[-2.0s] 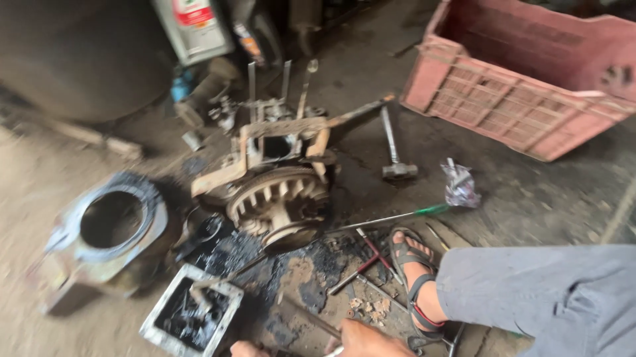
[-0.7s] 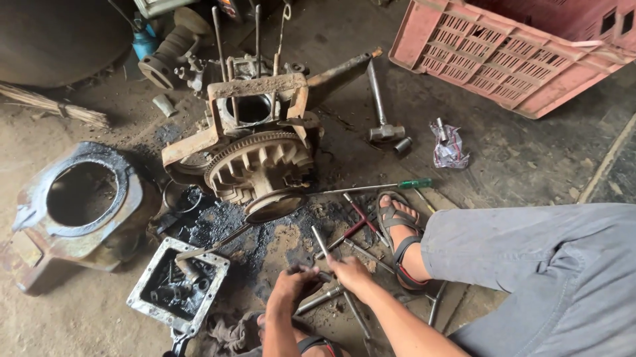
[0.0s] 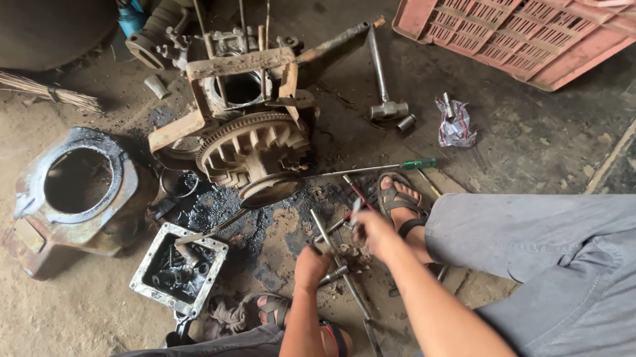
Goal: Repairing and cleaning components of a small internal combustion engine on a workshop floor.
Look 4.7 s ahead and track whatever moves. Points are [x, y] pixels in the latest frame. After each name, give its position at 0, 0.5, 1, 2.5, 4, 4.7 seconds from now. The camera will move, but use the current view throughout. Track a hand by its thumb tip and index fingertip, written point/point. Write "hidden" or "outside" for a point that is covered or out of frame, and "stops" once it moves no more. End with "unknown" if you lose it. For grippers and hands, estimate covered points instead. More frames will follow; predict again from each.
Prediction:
steel sliding T-handle wrench: [338, 273] [338, 269] [358, 271] [234, 257] [278, 246] [282, 229]
small chrome socket: [357, 206] [412, 180] [443, 182] [439, 179] stops
large steel socket: [406, 123] [406, 123] [406, 123] [350, 161] [302, 199] hidden
left hand: [332, 249]/[325, 260] [345, 264]/[330, 264] [361, 263]/[357, 263] [251, 235]/[251, 237] [290, 247]/[287, 242] [298, 231]/[282, 223]
right hand: [353, 218]/[353, 221] [403, 185]/[404, 186] [432, 186]/[444, 191] [355, 145]/[348, 150] [293, 198]/[298, 202] [273, 195]/[273, 201]

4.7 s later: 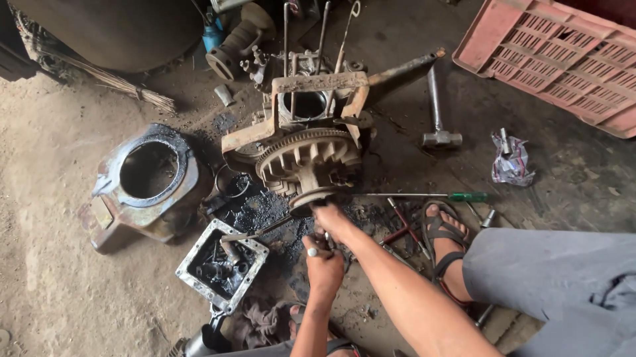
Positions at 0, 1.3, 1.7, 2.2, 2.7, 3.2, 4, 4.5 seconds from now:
left hand: [336, 251]/[321, 240] [292, 236]/[287, 233] [250, 230]/[251, 235] [257, 232]/[244, 240] [255, 235]/[237, 242] [243, 249]/[263, 243] [268, 214]/[269, 203] [300, 235]/[303, 223]
right hand: [313, 210]/[312, 215] [364, 232]/[361, 237] [362, 232]/[359, 240] [373, 244]/[358, 238] [379, 246]/[359, 242] [358, 242]/[351, 242] [304, 250]/[306, 243] [272, 243]/[293, 250]

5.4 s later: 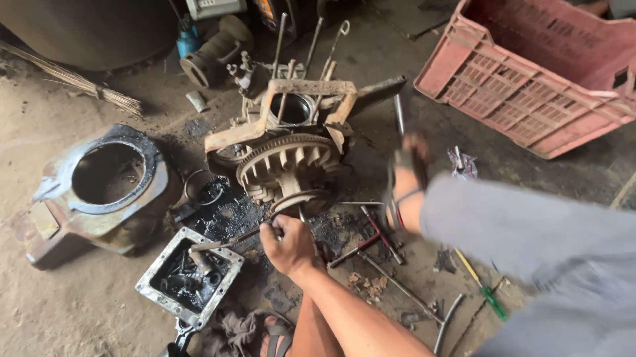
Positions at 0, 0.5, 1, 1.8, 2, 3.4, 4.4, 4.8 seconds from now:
steel sliding T-handle wrench: [306, 240] [316, 253] [331, 249] [325, 248] [327, 248] [323, 251] [322, 254] [318, 242]
left hand: [281, 268]/[287, 257] [321, 237]/[324, 233] [321, 241]/[324, 243] [320, 241]/[307, 255] [324, 248]/[306, 265] [322, 258]/[289, 268] [311, 252]/[288, 255] [306, 259]/[295, 252]
right hand: [262, 224]/[275, 242] [261, 227]/[274, 240] [341, 198]/[336, 206] [377, 196]/[378, 208] [380, 197]/[380, 209] [359, 187]/[373, 180] [324, 234]/[333, 250] [303, 239]/[324, 251]

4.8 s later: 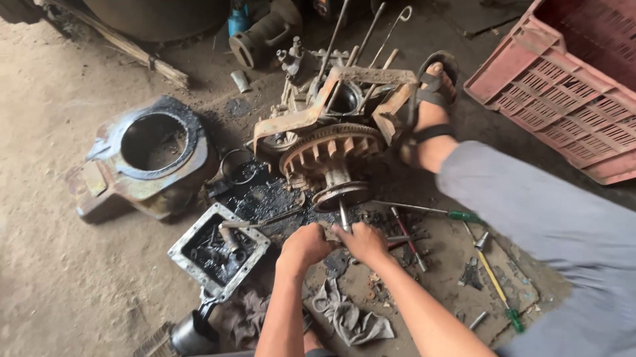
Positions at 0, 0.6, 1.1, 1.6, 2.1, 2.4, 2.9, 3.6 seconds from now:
steel sliding T-handle wrench: [347, 233] [361, 289] [375, 306] [375, 306] [375, 306] [375, 306] [375, 306] [378, 276]
large steel socket: hidden [346, 232] [357, 243] [357, 243] [357, 243] [357, 243] [357, 243] [367, 229]
engine block with flywheel and frame: [330, 132] [330, 132] [338, 130] [326, 134] [315, 130] [313, 128] [312, 132] [309, 135]
red three-way socket wrench: [406, 237] [406, 237] [406, 237] [406, 237] [417, 236] [430, 231] [440, 234] [440, 234]
left hand: [336, 248]/[326, 239] [283, 222]/[273, 215] [363, 176]/[339, 138] [342, 166]/[328, 141] [320, 160]/[305, 143] [310, 164]/[298, 143] [310, 169]/[298, 145] [309, 171]/[298, 147]
right hand: [334, 228]/[352, 243] [352, 282]/[367, 284] [375, 276]/[384, 278] [410, 229]/[417, 227] [412, 235]/[421, 229] [416, 232]/[421, 227] [378, 264]/[384, 266] [371, 247]/[375, 246]

